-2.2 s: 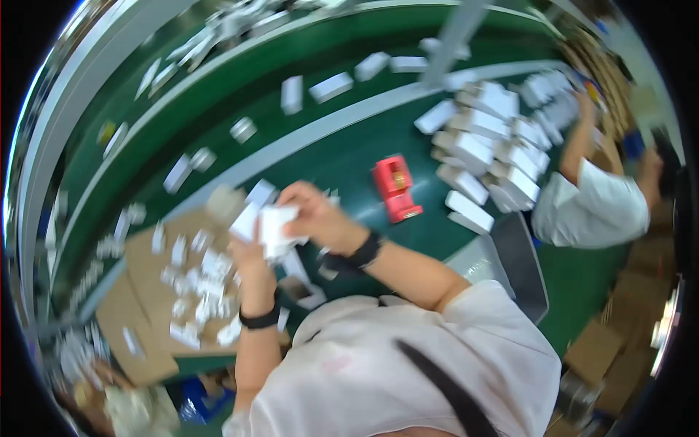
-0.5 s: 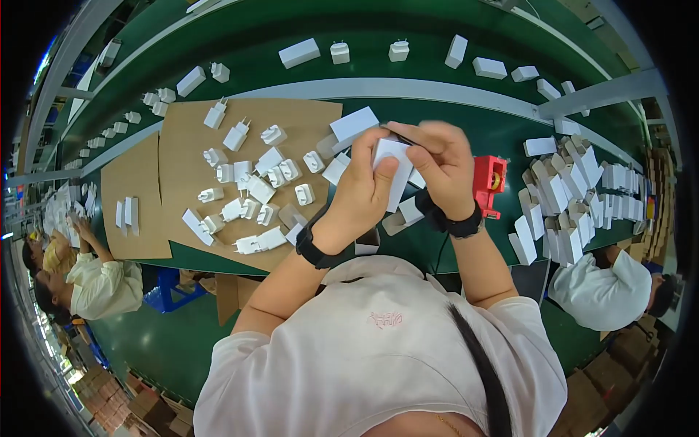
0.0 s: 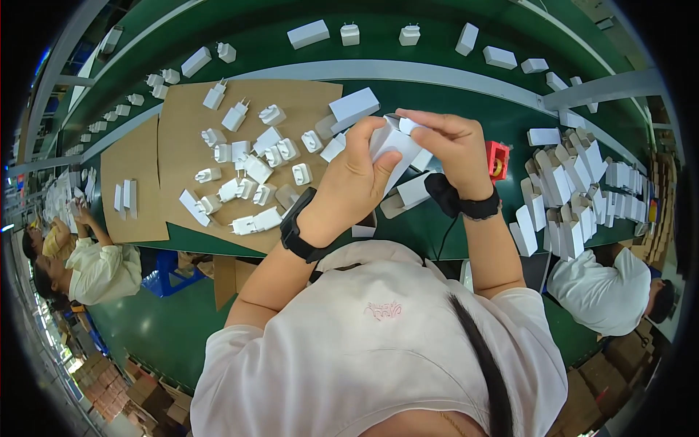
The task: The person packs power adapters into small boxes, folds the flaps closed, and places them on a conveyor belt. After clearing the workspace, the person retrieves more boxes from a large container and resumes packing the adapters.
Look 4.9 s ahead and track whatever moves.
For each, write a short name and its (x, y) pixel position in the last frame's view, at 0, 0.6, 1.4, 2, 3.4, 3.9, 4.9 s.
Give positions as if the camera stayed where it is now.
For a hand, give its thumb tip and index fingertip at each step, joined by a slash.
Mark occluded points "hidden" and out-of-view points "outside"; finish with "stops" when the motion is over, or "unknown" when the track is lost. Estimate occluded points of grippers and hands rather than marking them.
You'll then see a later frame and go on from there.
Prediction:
small white box: (393, 151) (403, 109) (475, 32) stops
small white box: (364, 224) (364, 224) (340, 174) (394, 119) (388, 126) (391, 112) (464, 42)
small white box: hidden hidden (364, 195) (364, 195) (364, 195) (364, 195) (375, 163)
white power adapter: (410, 35) (410, 35) (402, 27) (444, 81) hidden hidden hidden
white power adapter: (349, 34) (349, 34) (349, 34) (349, 34) (349, 34) (349, 34) (432, 44)
left hand: (398, 159)/(378, 122) (386, 145)/(359, 109) (325, 162)/(325, 163) (411, 146)/(380, 107) (408, 142)/(372, 100) (408, 136)/(378, 88) (380, 186)/(357, 153)
right hand: (417, 135)/(404, 115) (423, 99)/(417, 83) (412, 39)/(405, 28) (449, 93)/(452, 67) (409, 126)/(399, 108) (403, 125)/(394, 105) (437, 42)/(429, 31)

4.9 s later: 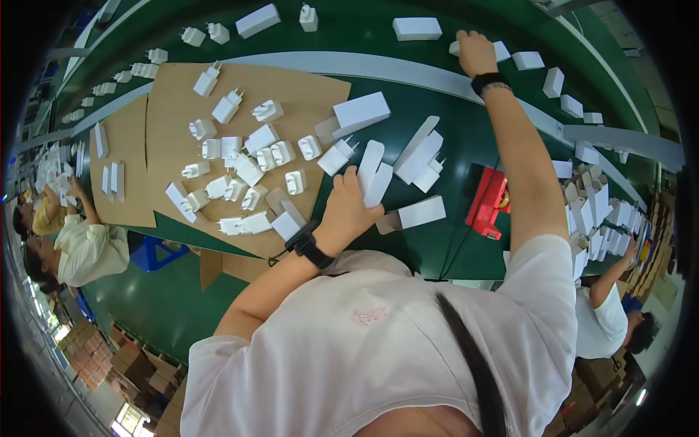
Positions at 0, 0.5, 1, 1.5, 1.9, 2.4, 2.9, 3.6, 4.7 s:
small white box: (375, 178) (375, 177) (381, 193) (383, 188) (377, 181) (375, 177) (421, 61) (449, 26) (449, 26)
small white box: (417, 213) (417, 213) (417, 213) (417, 213) (417, 213) (417, 213) (417, 213) (377, 184) (348, 228)
white power adapter: (455, 48) (440, 148) (417, 230) hidden hidden hidden hidden hidden hidden
white power adapter: (308, 17) (308, 17) (308, 17) (308, 17) (308, 17) (308, 17) (308, 17) (349, 20) (362, 352)
left hand: (376, 204)/(356, 166) (373, 207)/(372, 160) (391, 230)/(378, 183) (389, 205)/(379, 153) (384, 193)/(362, 150) (392, 215)/(351, 153) (389, 192)/(362, 155) (371, 211)/(357, 183) (344, 237)/(350, 194)
right hand: (460, 45)/(454, 31) (451, 150)/(461, 95) (419, 206)/(444, 169) (409, 187)/(407, 148) (392, 187)/(393, 155) (395, 176)/(381, 147) (442, 51)/(441, 43) (371, 26)/(374, 19) (396, 246)/(381, 223)

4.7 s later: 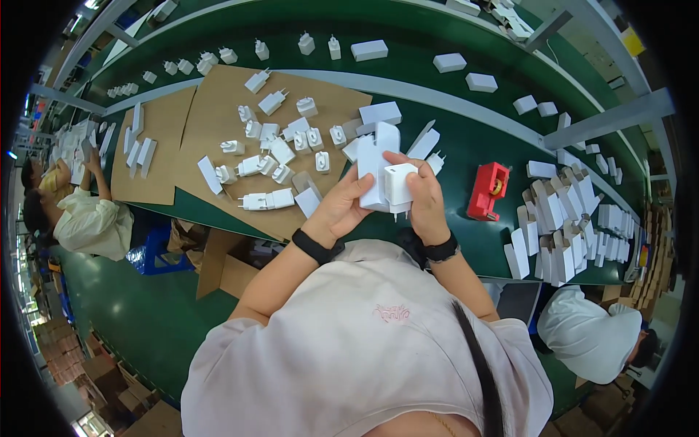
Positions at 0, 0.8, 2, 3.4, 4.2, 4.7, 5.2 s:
small white box: (374, 169) (357, 161) (382, 141) (399, 110) (441, 64) stops
small white box: (424, 144) (424, 144) (424, 144) (424, 144) (406, 140) (362, 126) (375, 163)
white power adapter: (399, 186) (414, 145) hidden hidden hidden hidden hidden
white power adapter: (334, 48) (334, 48) (334, 48) (334, 48) (393, 53) (445, 64) (406, 116)
left hand: (370, 175)/(374, 155) (371, 188)/(358, 150) (387, 167)/(381, 122) (387, 155)/(367, 112) (400, 158)/(394, 141) (380, 145)/(359, 124) (387, 187)/(378, 158)
right hand: (413, 174)/(400, 166) (427, 152)/(438, 130) (410, 141)/(402, 126) (419, 103)/(419, 90) (398, 65)/(398, 55) (479, 80)/(458, 72) (407, 135)/(426, 101)

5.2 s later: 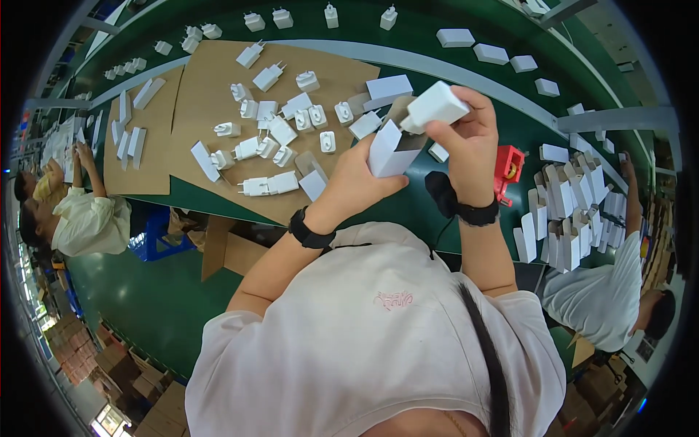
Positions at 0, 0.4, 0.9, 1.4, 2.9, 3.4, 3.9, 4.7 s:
small white box: (391, 151) (398, 157) (402, 143) (404, 150) (520, 57) stops
small white box: (388, 88) (388, 88) (388, 88) (388, 88) (415, 83) (387, 99) (400, 129) (412, 147)
white power adapter: (435, 108) (434, 123) (403, 124) hidden hidden hidden hidden hidden
white power adapter: (389, 17) (389, 17) (389, 17) (389, 17) hidden (460, 55) (451, 102) hidden
left hand: (405, 179)/(392, 143) (415, 184)/(396, 148) (421, 165)/(392, 117) (420, 171)/(391, 118) (417, 78)/(409, 45) (362, 103)/(378, 96) (410, 161)/(384, 123) (427, 154)/(414, 107)
right hand: (432, 127)/(453, 87) (439, 141)/(448, 112) (434, 143)/(432, 115) (431, 140)/(422, 119) (437, 33)/(439, 31) (474, 71)/(485, 52) (454, 111)/(463, 86) (430, 127)/(436, 101)

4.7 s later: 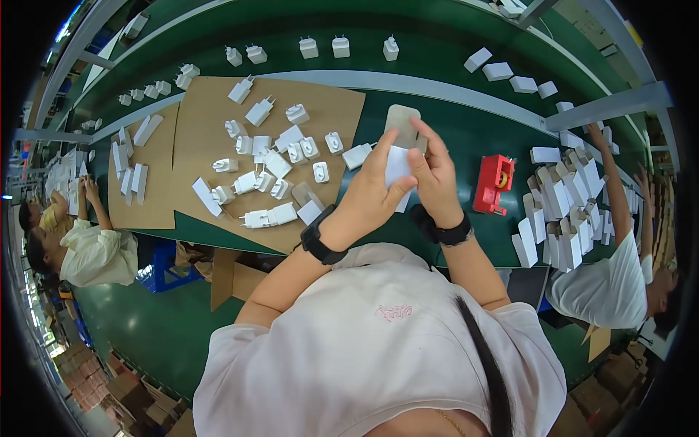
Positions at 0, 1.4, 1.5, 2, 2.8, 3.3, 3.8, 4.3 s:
small white box: (400, 169) (396, 163) (396, 158) (393, 168) (477, 70) (502, 78) stops
small white box: (139, 179) (139, 179) (139, 179) (139, 179) (139, 179) (138, 181) (275, 163) (410, 190)
small white box: (127, 181) (127, 181) (127, 181) (127, 181) (127, 181) (162, 161) (259, 122) (460, 125)
white power adapter: (391, 47) (391, 47) (391, 47) (391, 47) (391, 47) (391, 47) (447, 56) (533, 106)
left hand: (410, 178)/(394, 134) (405, 169)/(391, 135) (404, 168)/(393, 132) (403, 162)/(395, 137) (142, 196)/(124, 190) (142, 190)/(128, 173) (265, 179)/(266, 140) (410, 191)/(423, 190)
right hand: (411, 152)/(415, 124) (410, 161)/(403, 135) (414, 152)/(407, 125) (410, 155)/(402, 136) (490, 70)/(496, 58) (491, 83)/(499, 75) (455, 65)/(464, 54) (529, 114)/(527, 103)

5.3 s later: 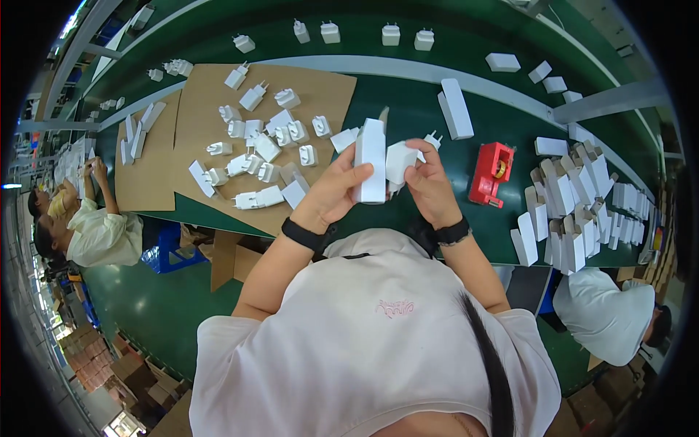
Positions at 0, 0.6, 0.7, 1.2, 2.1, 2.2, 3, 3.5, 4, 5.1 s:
small white box: (370, 161) (375, 159) (374, 157) (398, 162) (383, 171) (384, 171) (420, 118) (524, 61) stops
small white box: (455, 109) (455, 109) (455, 109) (455, 109) (455, 109) (455, 109) (455, 109) (455, 109) (462, 90) (435, 119)
white power adapter: (400, 164) (405, 131) (403, 134) hidden hidden hidden hidden hidden hidden hidden
white power adapter: (424, 39) (424, 39) (424, 39) (424, 39) (424, 39) (424, 39) (424, 39) (477, 58) (541, 66) hidden
left hand: (374, 166)/(377, 141) (374, 181)/(359, 143) (372, 180)/(353, 139) (393, 203)/(368, 141) (396, 195)/(366, 145) (394, 196)/(366, 146) (367, 147)/(345, 99) (425, 157)/(414, 125) (466, 123)/(440, 92) (427, 145)/(422, 106)
right hand: (412, 169)/(413, 139) (407, 146)/(435, 123) (408, 150)/(427, 127) (422, 156)/(419, 143) (402, 167)/(393, 146) (406, 165)/(395, 147) (439, 110)/(445, 89) (479, 53)/(480, 47) (529, 69)/(541, 59) (460, 134)/(465, 104)

